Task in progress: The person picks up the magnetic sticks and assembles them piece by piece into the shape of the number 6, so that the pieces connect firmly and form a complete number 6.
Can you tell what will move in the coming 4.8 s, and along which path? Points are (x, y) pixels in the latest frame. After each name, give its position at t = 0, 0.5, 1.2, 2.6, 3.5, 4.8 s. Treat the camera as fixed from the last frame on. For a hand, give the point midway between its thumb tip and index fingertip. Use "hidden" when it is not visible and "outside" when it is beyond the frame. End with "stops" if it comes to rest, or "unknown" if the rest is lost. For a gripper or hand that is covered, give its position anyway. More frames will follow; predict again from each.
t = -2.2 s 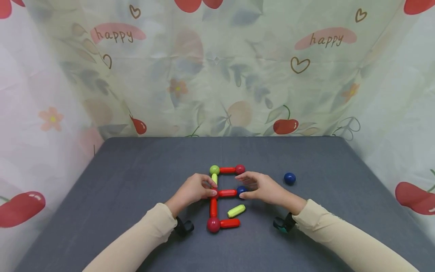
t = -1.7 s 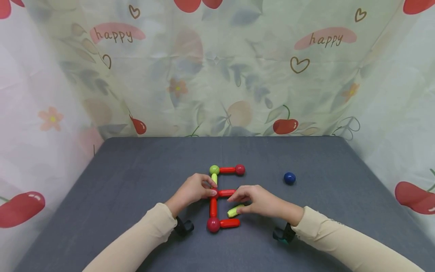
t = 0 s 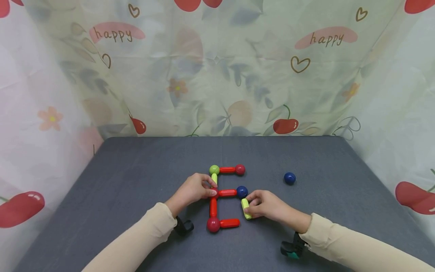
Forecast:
left hand: (217, 189) (217, 189) (217, 189) (217, 189) (217, 190) (226, 221)
right hand: (244, 205) (243, 204) (243, 204) (283, 165) (281, 177) (281, 177)

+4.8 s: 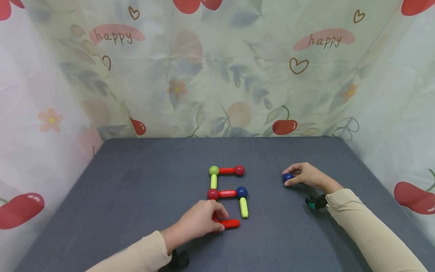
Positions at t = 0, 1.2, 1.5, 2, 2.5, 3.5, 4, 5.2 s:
blue magnetic ball: (288, 178) (265, 174) (249, 194) (248, 218) (248, 222) stops
right hand: (281, 177) (259, 173) (245, 191) (243, 215) (243, 220) (242, 220) (242, 220) (240, 207)

